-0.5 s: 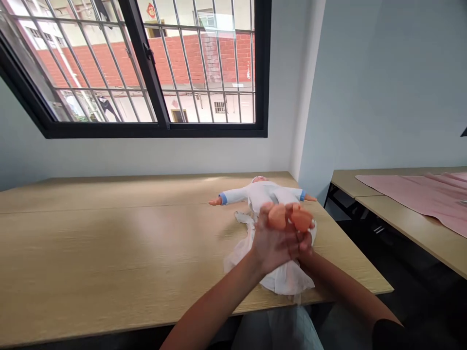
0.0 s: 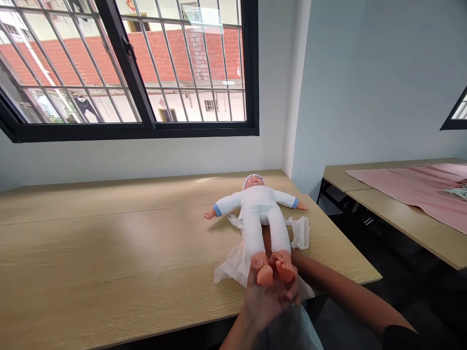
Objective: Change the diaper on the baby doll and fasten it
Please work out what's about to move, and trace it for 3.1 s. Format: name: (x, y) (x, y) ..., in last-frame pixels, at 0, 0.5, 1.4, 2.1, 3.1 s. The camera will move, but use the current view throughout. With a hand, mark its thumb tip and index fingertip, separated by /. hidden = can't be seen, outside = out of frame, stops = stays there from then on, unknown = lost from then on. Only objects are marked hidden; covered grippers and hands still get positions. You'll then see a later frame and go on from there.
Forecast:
left hand: (266, 258)/(283, 265) (258, 270)/(275, 269) (263, 255)/(278, 259) (264, 293)/(261, 275) (246, 266)/(247, 237)

